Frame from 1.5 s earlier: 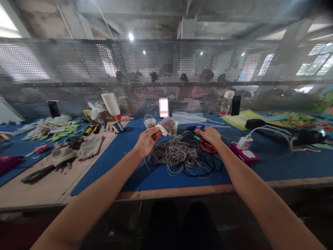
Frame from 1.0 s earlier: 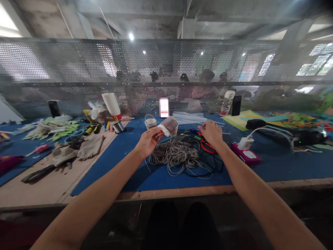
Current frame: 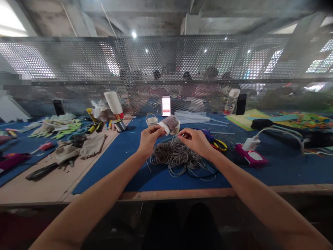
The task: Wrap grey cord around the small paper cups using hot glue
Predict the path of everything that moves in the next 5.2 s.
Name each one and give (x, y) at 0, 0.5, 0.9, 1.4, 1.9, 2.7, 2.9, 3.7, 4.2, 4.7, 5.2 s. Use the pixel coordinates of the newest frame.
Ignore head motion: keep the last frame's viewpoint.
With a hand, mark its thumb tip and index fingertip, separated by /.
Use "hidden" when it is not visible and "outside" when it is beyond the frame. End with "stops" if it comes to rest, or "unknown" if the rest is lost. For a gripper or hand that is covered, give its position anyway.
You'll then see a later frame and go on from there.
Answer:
cord-wrapped paper cup: (170, 125) (174, 127) (177, 129) (178, 135) (179, 136) (181, 139) (181, 139) (183, 137) (176, 130) stops
left hand: (166, 129)/(164, 130) (172, 134)/(170, 135) (174, 137)/(172, 137) (176, 139)/(174, 139) (176, 140)/(175, 140) (177, 142)/(176, 143) (177, 143)/(176, 144) (177, 141)/(176, 141) (169, 132)/(169, 133) (168, 132)/(169, 133) (166, 130)/(167, 133)
right hand: (179, 137)/(179, 137) (179, 137)/(177, 137) (180, 136)/(179, 135) (180, 136)/(179, 135) (180, 135)/(180, 134) (180, 134)/(180, 134) (180, 134)/(180, 134) (188, 124)/(186, 123) (185, 126)/(184, 126) (185, 126)/(189, 131) (184, 128)/(186, 128)

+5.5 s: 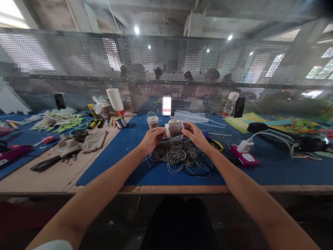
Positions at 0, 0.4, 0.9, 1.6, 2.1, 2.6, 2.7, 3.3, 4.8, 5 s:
blue hot glue gun: (205, 134) (205, 134) (205, 134) (205, 134) (205, 134) (205, 134) (205, 134) (205, 134) (205, 134) (198, 135)
left hand: (165, 129)/(166, 131) (166, 130)/(167, 131) (167, 131)/(168, 131) (170, 133)/(170, 131) (172, 136)/(172, 134) (173, 136)/(172, 134) (173, 136)/(172, 134) (171, 135)/(171, 134) (168, 132)/(167, 130) (169, 132)/(167, 131)
right hand: (183, 131)/(182, 125) (183, 133)/(183, 123) (183, 131)/(183, 123) (182, 134)/(183, 123) (180, 134)/(183, 125) (181, 132)/(183, 125) (182, 131)/(182, 125) (183, 130)/(182, 127) (205, 127)/(206, 129) (201, 132)/(207, 136)

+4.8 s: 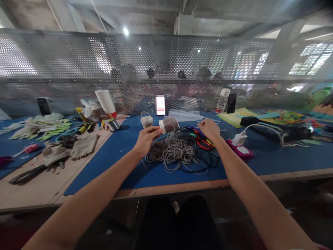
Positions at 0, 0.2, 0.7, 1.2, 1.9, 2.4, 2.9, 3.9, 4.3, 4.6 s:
cord-wrapped paper cup: (169, 125) (169, 125) (167, 126) (166, 124) (164, 125) stops
blue hot glue gun: (195, 130) (193, 130) (189, 112) (174, 116) (174, 120) (174, 122) stops
right hand: (199, 124)/(201, 126) (196, 128)/(202, 132) (196, 115)/(197, 120) (179, 125)/(180, 125) (177, 128)/(181, 132) (175, 130)/(180, 130) stops

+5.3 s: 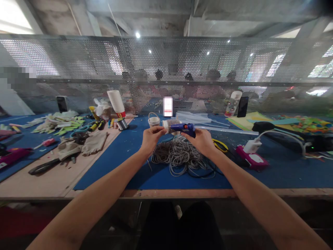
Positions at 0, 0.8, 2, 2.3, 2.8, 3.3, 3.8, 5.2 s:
cord-wrapped paper cup: (170, 125) (170, 126) (174, 127) (174, 128) (175, 128) (174, 127) (175, 127) (185, 138)
blue hot glue gun: (185, 128) (185, 125) (201, 124) (200, 128) (200, 131) (207, 134) stops
left hand: (168, 130)/(166, 129) (168, 130)/(166, 130) (170, 132)/(168, 131) (170, 132)/(168, 131) (170, 132)/(169, 131) (170, 132)/(169, 131) (170, 132)/(170, 132) (175, 139)/(176, 140)
right hand: (184, 132)/(187, 135) (184, 132)/(187, 133) (202, 126)/(206, 134) (204, 129)/(208, 137) (205, 129)/(209, 131) (181, 135)/(184, 134) (182, 134)/(182, 135) (191, 123)/(191, 124)

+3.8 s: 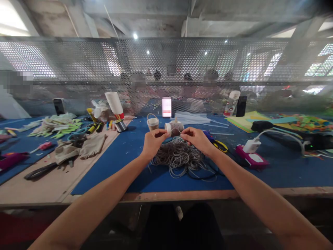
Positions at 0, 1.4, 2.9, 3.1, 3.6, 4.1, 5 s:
cord-wrapped paper cup: (174, 128) (184, 139) (186, 139) (186, 139) (186, 139) (185, 139) (178, 132)
left hand: (169, 134)/(169, 133) (174, 140)/(175, 141) (176, 142)/(177, 143) (177, 142)/(177, 143) (177, 142)/(177, 143) (177, 141)/(177, 141) (170, 133)/(171, 133)
right hand: (181, 135)/(182, 136) (190, 124)/(191, 125) (190, 125)/(191, 126) (191, 124)/(191, 125) (191, 124)/(191, 125) (190, 126)/(191, 127) (183, 132)/(184, 128)

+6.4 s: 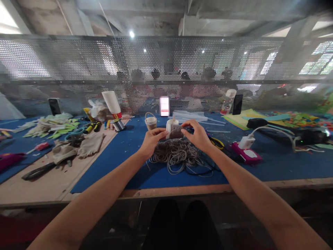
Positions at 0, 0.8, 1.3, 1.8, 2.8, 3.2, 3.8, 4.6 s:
cord-wrapped paper cup: (175, 131) (173, 128) (173, 128) (171, 127) (166, 126) stops
blue hot glue gun: (205, 132) (205, 132) (197, 130) (191, 113) (182, 123) (181, 126) stops
left hand: (168, 132)/(169, 131) (167, 131)/(166, 130) (167, 131)/(166, 131) (166, 131)/(166, 130) (164, 129)/(163, 129) stops
right hand: (184, 130)/(183, 127) (199, 128)/(201, 127) (202, 131)/(207, 133) (194, 118)/(198, 117) (179, 131)/(183, 133) (178, 132)/(182, 133) stops

